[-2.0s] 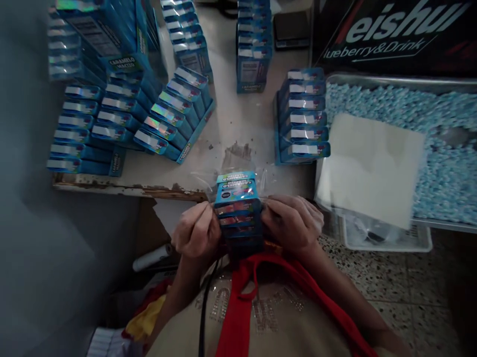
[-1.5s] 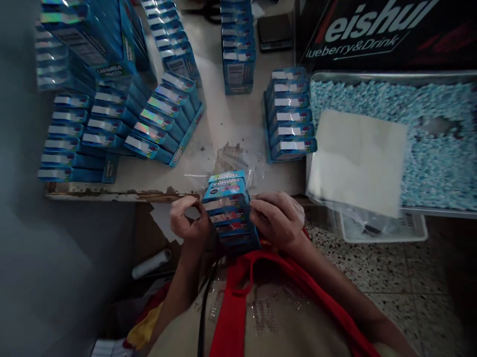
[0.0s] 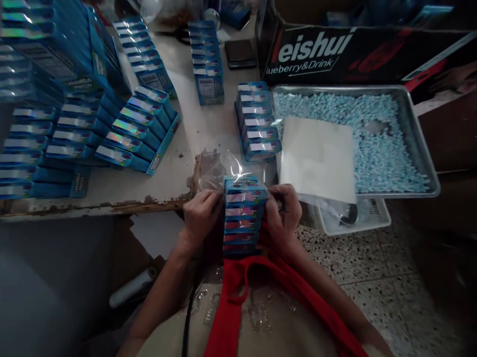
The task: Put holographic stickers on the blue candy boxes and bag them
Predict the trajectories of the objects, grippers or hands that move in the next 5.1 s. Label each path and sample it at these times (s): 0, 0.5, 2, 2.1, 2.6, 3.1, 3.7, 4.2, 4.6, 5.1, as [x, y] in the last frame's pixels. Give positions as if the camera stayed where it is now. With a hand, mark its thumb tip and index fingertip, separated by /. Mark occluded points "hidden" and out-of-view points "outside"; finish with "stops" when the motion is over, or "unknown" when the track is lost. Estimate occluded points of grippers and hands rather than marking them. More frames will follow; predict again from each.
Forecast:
pack of blue candy boxes: [242, 215] [240, 210] [241, 205] [241, 202] [237, 208] [239, 208] [242, 213] [245, 215] [238, 215] [248, 218]
clear plastic bag: [231, 171] [238, 166] [238, 170] [238, 167] [232, 167] [236, 171] [244, 171] [247, 157] [239, 169] [247, 174]
left hand: [220, 198]/[221, 200] [219, 196]/[218, 201] [219, 197]/[215, 204] [219, 196]/[216, 203] [218, 199]/[215, 208] [221, 197]/[213, 204] [218, 202]/[216, 210] [221, 206]/[220, 210] [221, 226]/[219, 226] [236, 215]/[230, 169]
right hand: [270, 196]/[267, 197] [270, 197]/[267, 200] [267, 184]/[257, 179] [266, 182]/[257, 179] [260, 181]/[257, 189] [258, 193]/[259, 200] [269, 200]/[262, 201] [267, 219]/[262, 224] [269, 229]/[265, 237] [257, 217]/[269, 169]

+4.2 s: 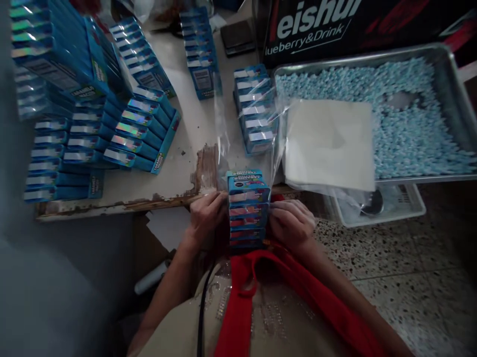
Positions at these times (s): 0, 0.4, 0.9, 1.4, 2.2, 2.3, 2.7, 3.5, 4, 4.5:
pack of blue candy boxes: [247, 208] [241, 209] [249, 212] [246, 227] [219, 174] [219, 173] [215, 173] [215, 173] stops
clear plastic bag: [247, 149] [240, 162] [246, 167] [243, 196] [219, 169] [219, 169] [215, 175] [216, 178] [216, 174] [216, 172]
left hand: [224, 200]/[224, 204] [225, 220]/[224, 220] [234, 209]/[230, 163] [245, 254]/[236, 215] [232, 230]/[206, 178] [234, 219]/[211, 176] [224, 213]/[184, 188] [185, 136]/[178, 125] [200, 112]/[195, 122] [201, 109]/[198, 122]
right hand: [270, 211]/[265, 218] [273, 223]/[269, 230] [258, 210]/[272, 160] [257, 260]/[256, 203] [241, 225]/[241, 167] [236, 215]/[233, 168] [233, 211]/[241, 183] [241, 240]/[247, 185] [225, 211]/[232, 175] [230, 213]/[236, 169]

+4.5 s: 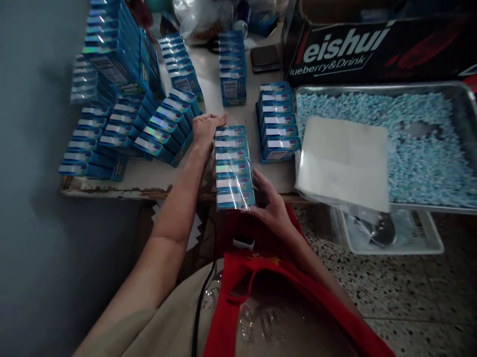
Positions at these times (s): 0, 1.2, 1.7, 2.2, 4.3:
pack of blue candy boxes: [233, 168] [231, 170] [94, 146] [44, 109] [76, 104]
clear plastic bag: [233, 170] [232, 170] [114, 145] [60, 110] [76, 101]
pack of blue candy boxes: [277, 121] [277, 121] [277, 121] [277, 121] [260, 114]
left hand: [228, 112]/[223, 123] [222, 162]/[220, 150] [64, 133]/[78, 113] [8, 83]/[38, 97] [270, 149]/[228, 122]
right hand: [241, 209]/[252, 169] [243, 172]/[244, 154] unknown

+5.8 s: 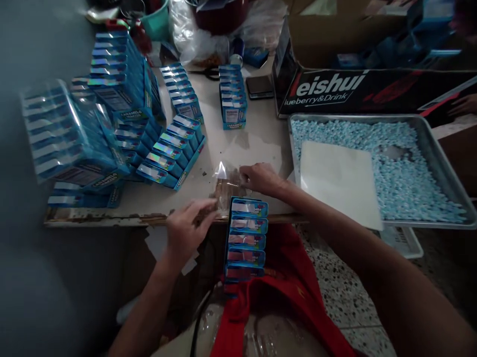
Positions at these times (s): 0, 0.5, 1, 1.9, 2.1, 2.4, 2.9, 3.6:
pack of blue candy boxes: [246, 245] [246, 245] [246, 245] [248, 232] [247, 232] [244, 234] [252, 242] [254, 241]
clear plastic bag: [230, 180] [242, 173] [245, 172] [248, 173] [246, 168] [243, 168] [258, 200] [260, 212]
left hand: [220, 214]/[220, 205] [226, 175]/[229, 172] [225, 189]/[228, 191] [229, 208]/[233, 206] [225, 208]/[225, 210] [223, 206]/[222, 214] [232, 243]/[228, 251] [242, 268]/[242, 262]
right hand: [244, 180]/[244, 180] [251, 181]/[252, 177] [267, 196]/[265, 201] [273, 213]/[268, 215] [272, 212]/[266, 215] [270, 219]/[261, 218] [285, 269]/[281, 274] [286, 272]/[283, 264]

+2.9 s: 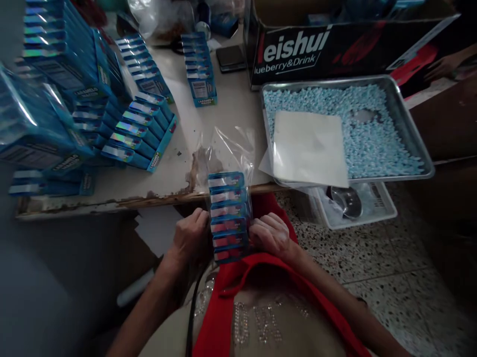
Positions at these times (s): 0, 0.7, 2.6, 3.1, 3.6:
pack of blue candy boxes: [229, 215] [231, 214] hidden [215, 202] [214, 169]
clear plastic bag: [229, 174] [230, 184] hidden [214, 194] [213, 164]
left hand: [208, 217]/[206, 226] [216, 237]/[215, 231] unknown
right hand: [253, 231]/[250, 236] [256, 235]/[251, 228] [251, 259]/[243, 228] [237, 241]/[230, 208] [230, 203]/[229, 181]

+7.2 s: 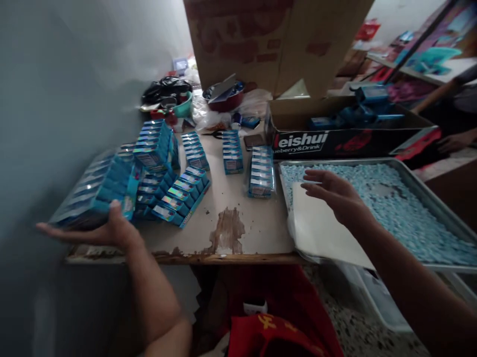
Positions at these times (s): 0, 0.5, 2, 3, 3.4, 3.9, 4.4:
pack of blue candy boxes: [98, 193] hidden [269, 153] stops
clear plastic bag: [97, 191] hidden [269, 153] stops
pack of blue candy boxes: [232, 152] [232, 152] [231, 148] [238, 248] [235, 251] [239, 287] [234, 285]
clear plastic bag: hidden hidden hidden [337, 226] [334, 227] [339, 226] [225, 213]
right hand: [303, 185]/[304, 175] [333, 203]/[329, 195] [386, 246]/[388, 244] [335, 267]/[325, 265] [334, 267]/[326, 263] [336, 236]/[358, 248] [226, 218]/[227, 219]

